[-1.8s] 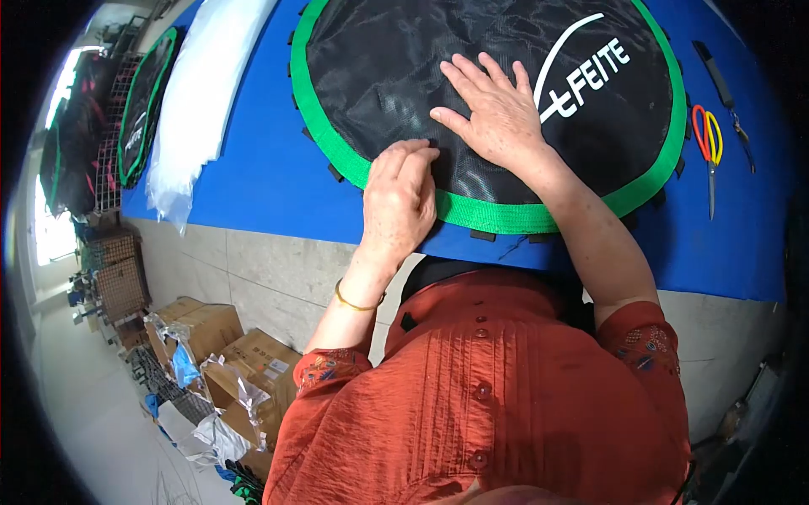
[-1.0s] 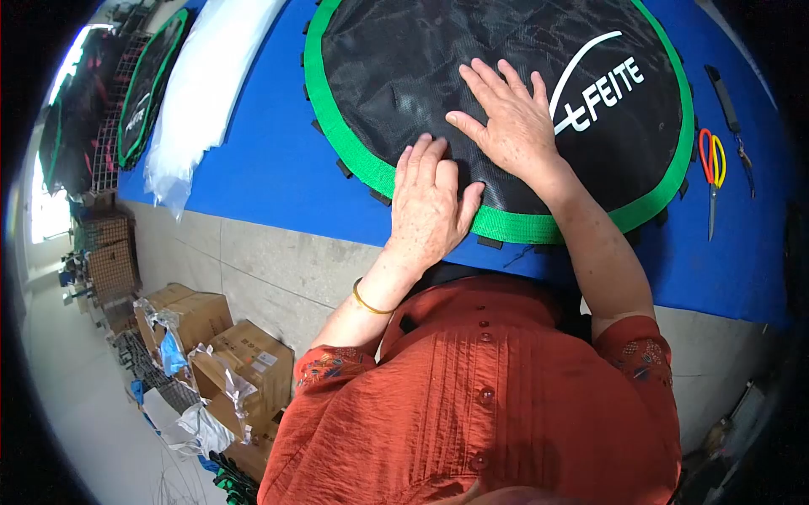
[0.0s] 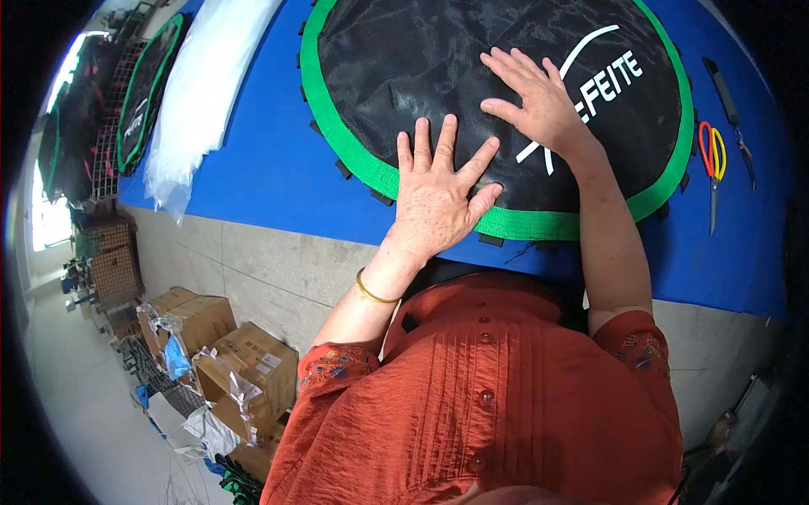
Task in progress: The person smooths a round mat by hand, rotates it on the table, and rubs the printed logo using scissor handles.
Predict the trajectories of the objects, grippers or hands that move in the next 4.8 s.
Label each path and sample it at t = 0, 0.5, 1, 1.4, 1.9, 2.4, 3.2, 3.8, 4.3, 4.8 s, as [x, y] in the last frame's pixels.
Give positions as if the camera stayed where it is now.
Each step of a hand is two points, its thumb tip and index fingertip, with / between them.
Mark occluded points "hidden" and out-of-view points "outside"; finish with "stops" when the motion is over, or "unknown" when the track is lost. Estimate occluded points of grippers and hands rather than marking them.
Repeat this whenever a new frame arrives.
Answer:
right hand: [486, 107]/[487, 59] [487, 126]/[487, 60] [486, 125]/[486, 64] [488, 128]/[484, 71] [492, 128]/[479, 88] [492, 131]/[479, 85] [489, 126]/[478, 81] [492, 132]/[484, 80] [704, 154]/[719, 140] [710, 162]/[719, 155]

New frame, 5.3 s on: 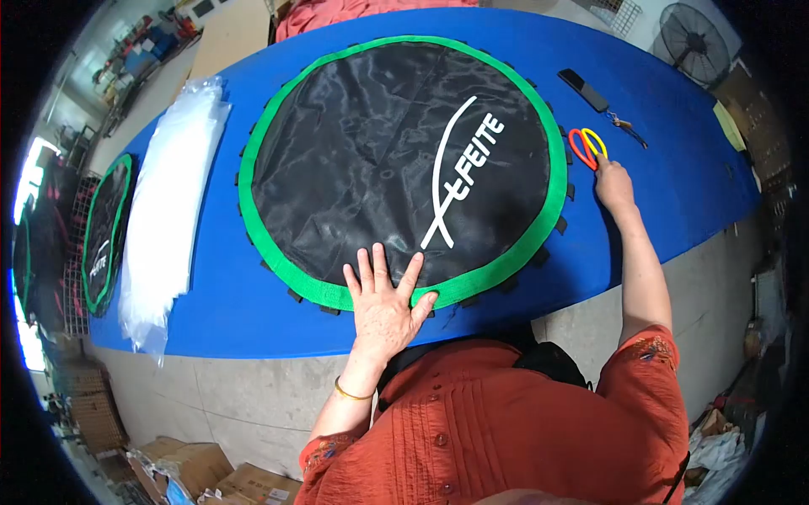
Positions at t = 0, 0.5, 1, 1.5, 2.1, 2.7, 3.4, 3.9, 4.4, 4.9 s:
scissors with red and yellow handles: [590, 150] [609, 144] [485, 193] [421, 234] [417, 227] [415, 223] [416, 214] [413, 213] [416, 218] [414, 225]
right hand: [602, 172]/[601, 158] [612, 163]/[607, 152] [492, 223]/[500, 203] [437, 251]/[444, 234] [431, 243]/[440, 230] [429, 241]/[437, 228] [431, 237]/[441, 224] [428, 237]/[439, 222] [430, 242]/[443, 229] [428, 248]/[440, 235]

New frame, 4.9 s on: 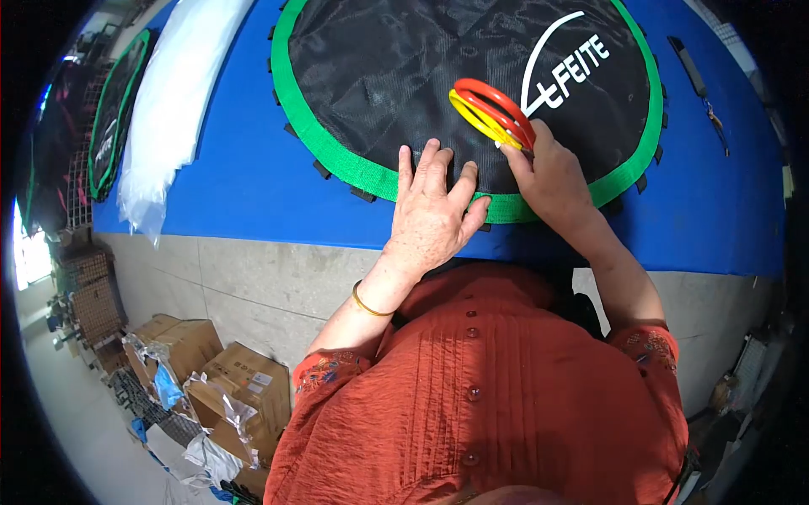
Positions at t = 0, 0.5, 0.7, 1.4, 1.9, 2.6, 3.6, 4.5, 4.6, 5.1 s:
scissors with red and yellow handles: [496, 117] [493, 136] [497, 166] [467, 152] [467, 153] [485, 178] [508, 168] [490, 142] [495, 151] [501, 141]
left hand: [482, 204]/[474, 166] [474, 203]/[472, 172] [470, 206]/[469, 175] [463, 204]/[462, 181] [464, 204]/[461, 181] [466, 204]/[461, 182] [471, 206]/[473, 181] stops
right hand: [505, 150]/[522, 139] [504, 167]/[521, 155] [507, 194]/[522, 180] [484, 183]/[500, 170] [485, 182]/[499, 171] [500, 197]/[512, 186] [519, 194]/[535, 185] [505, 172]/[518, 164] [509, 174]/[522, 166] [513, 165]/[529, 158]

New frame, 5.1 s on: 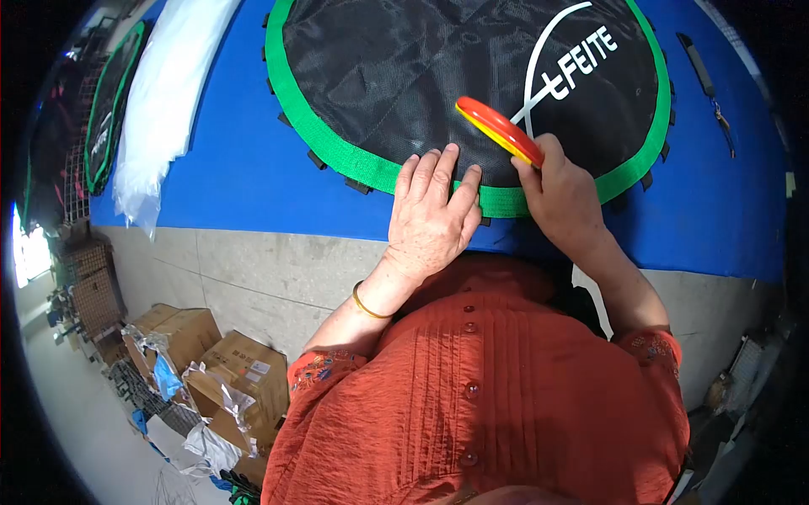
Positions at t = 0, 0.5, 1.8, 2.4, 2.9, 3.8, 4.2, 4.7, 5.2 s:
scissors with red and yellow handles: [503, 133] [507, 137] [503, 79] [481, 54] [463, 55] [508, 25] [514, 33] [522, 40] [507, 30]
right hand: [516, 158]/[532, 151] [519, 161]/[536, 154] [517, 111]/[533, 107] [500, 84]/[516, 81] [500, 87]/[504, 80] [537, 61]/[539, 53] [544, 64]/[547, 60] [552, 74]/[553, 69] [538, 62]/[541, 56]

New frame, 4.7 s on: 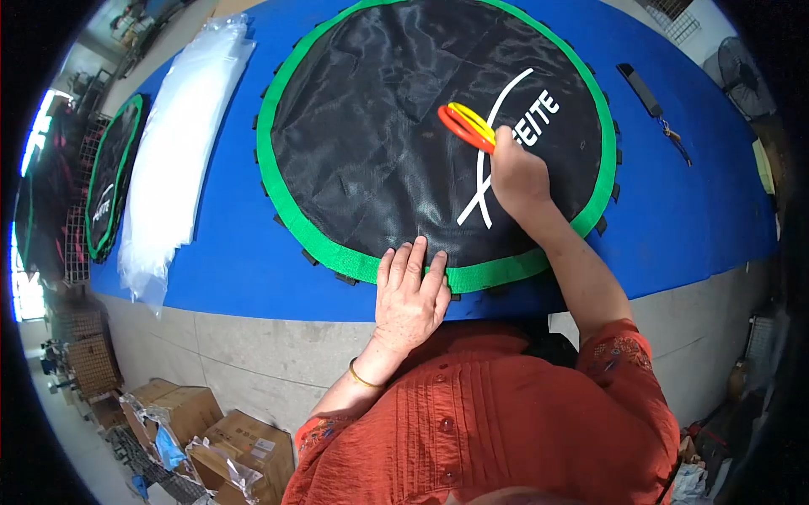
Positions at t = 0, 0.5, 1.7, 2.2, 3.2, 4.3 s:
scissors with red and yellow handles: [470, 129] [457, 122] [422, 166] [426, 184] [436, 223] [446, 237]
right hand: [499, 154]/[500, 149] [486, 146]/[488, 140] [460, 180]/[460, 172] [464, 201]/[463, 194] [473, 239]/[474, 235] [471, 252]/[479, 243]

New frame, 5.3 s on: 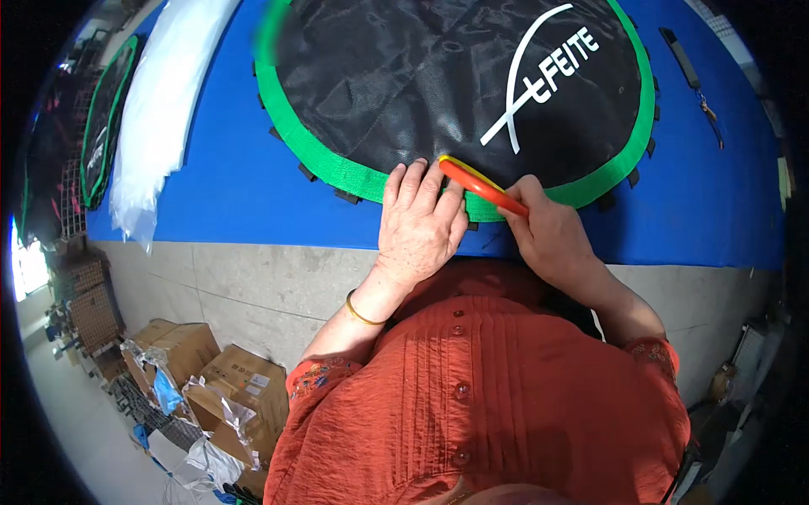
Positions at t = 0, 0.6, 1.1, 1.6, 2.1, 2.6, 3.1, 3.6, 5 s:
scissors with red and yellow handles: [485, 187] [552, 160] [548, 158] [503, 121] [469, 125] [443, 143] [429, 140] [430, 142] [424, 128]
left hand: [455, 206]/[459, 179] [456, 202]/[463, 173] [456, 204]/[463, 173] [456, 205]/[462, 174] [457, 207]/[460, 176] [457, 209]/[457, 178] [455, 208]/[455, 180] [456, 207]/[453, 182] [429, 201]/[394, 159]
right hand: [503, 207]/[515, 195] [564, 189]/[579, 181] [568, 182]/[579, 175] [519, 145]/[533, 139] [488, 148]/[497, 138] [464, 164]/[468, 151] [451, 162]/[458, 148] [451, 164]/[459, 148] [444, 151]/[454, 137]

